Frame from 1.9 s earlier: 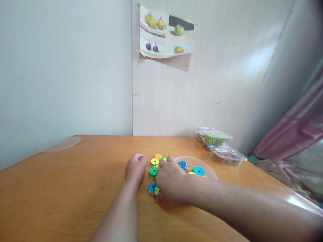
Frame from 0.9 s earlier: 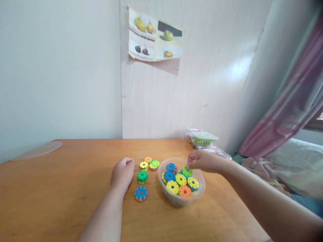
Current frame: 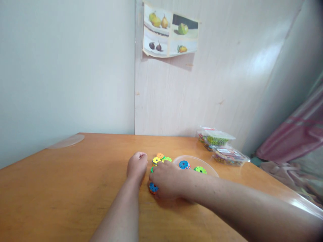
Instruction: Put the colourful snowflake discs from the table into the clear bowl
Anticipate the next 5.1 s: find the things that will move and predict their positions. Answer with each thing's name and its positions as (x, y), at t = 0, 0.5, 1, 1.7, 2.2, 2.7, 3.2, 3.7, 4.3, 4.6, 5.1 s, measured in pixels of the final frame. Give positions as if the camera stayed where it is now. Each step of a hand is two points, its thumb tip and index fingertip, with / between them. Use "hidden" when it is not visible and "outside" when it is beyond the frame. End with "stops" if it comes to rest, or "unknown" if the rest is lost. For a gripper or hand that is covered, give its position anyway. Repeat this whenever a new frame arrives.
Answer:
blue snowflake disc: (153, 187) (161, 176) (202, 170) stops
large yellow snowflake disc: hidden (156, 188) (156, 188) (155, 188) (155, 187) (208, 183) stops
orange snowflake disc: hidden hidden hidden hidden hidden (157, 190) (157, 190) (153, 194) (152, 188) (180, 168) (201, 189)
right hand: (157, 191)/(159, 185) (161, 190)/(160, 172) (203, 174)/(202, 162) (155, 193)/(158, 182) (156, 193)/(156, 185) (204, 178)/(200, 169) (193, 177)/(191, 175) (160, 197)/(161, 195) (155, 196)/(157, 189) (184, 173)/(181, 165) (203, 180)/(204, 179)

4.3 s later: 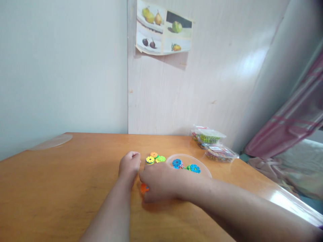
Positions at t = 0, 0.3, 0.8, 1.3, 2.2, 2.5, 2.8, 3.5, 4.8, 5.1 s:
orange snowflake disc: (144, 188) (173, 166) (193, 186) stops
blue snowflake disc: hidden (151, 191) (151, 191) (151, 191) (143, 199) (148, 203) (159, 174) (179, 179) stops
left hand: (139, 155)/(140, 157) (139, 155)/(141, 157) (139, 155)/(140, 158) (139, 155)/(140, 157) (138, 156)/(140, 157) (138, 156)/(140, 157) (138, 155)/(140, 157) (139, 155)/(140, 158) (150, 154)/(147, 157) (149, 155)/(146, 158)
right hand: (148, 196)/(150, 188) (177, 171)/(174, 164) (195, 178)/(197, 177) (158, 195)/(159, 194) (147, 204)/(147, 200) (148, 202)/(148, 198) (162, 169)/(163, 171) (188, 154)/(191, 158) (192, 157)/(187, 154) (192, 154)/(191, 157)

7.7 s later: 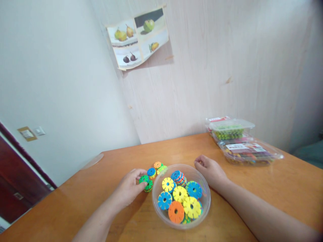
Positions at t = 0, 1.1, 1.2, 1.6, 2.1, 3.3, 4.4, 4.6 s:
green snowflake disc: (144, 181) (167, 185) stops
blue snowflake disc: hidden hidden hidden hidden hidden (161, 193) (165, 201) (165, 201)
left hand: (148, 184)/(150, 176) (165, 185)/(168, 177) (164, 184)/(169, 183) (165, 187)/(171, 183) (158, 175)/(162, 175) (160, 202)/(164, 187) (150, 185)/(151, 179) (147, 181)/(147, 175)

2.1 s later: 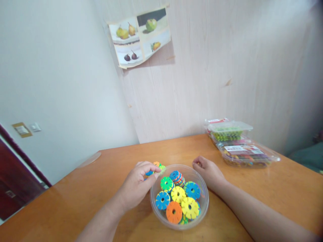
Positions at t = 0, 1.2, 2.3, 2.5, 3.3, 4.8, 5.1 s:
blue snowflake disc: hidden (160, 193) (163, 201) (163, 201) (163, 201) hidden hidden
green snowflake disc: hidden hidden (145, 182) (143, 177) (162, 195) stops
small blue snowflake disc: (149, 173) (149, 173) (149, 173) (149, 173) (149, 173) (168, 180) (177, 191)
left hand: (157, 175)/(161, 174) (158, 202)/(162, 187) (148, 185)/(149, 179) (145, 180)/(145, 174) (142, 175)/(144, 174) (166, 186)/(168, 177) (175, 192)/(177, 183)

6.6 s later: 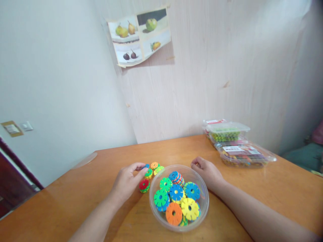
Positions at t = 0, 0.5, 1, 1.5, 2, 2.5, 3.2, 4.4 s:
small blue snowflake disc: (146, 167) (177, 192) (178, 195) stops
red snowflake disc: (144, 184) (144, 184) (144, 184) (144, 184) (145, 183) (146, 183) (147, 181) (173, 211)
left hand: (147, 170)/(147, 167) (174, 195)/(176, 180) (170, 193)/(178, 183) (146, 180)/(149, 175) (151, 188)/(150, 185) (150, 186)/(148, 184) (149, 186)/(149, 178) (159, 202)/(171, 203)

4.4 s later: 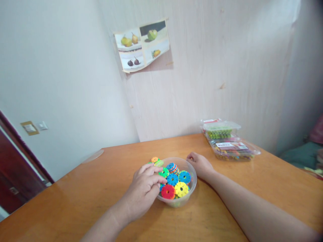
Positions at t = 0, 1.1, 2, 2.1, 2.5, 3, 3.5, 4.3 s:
left hand: (157, 184)/(166, 186) (153, 187)/(163, 191) (155, 187)/(166, 184) (155, 187)/(166, 184) (157, 191)/(167, 182) (155, 188)/(165, 180) (151, 182)/(157, 177) (149, 178)/(146, 178)

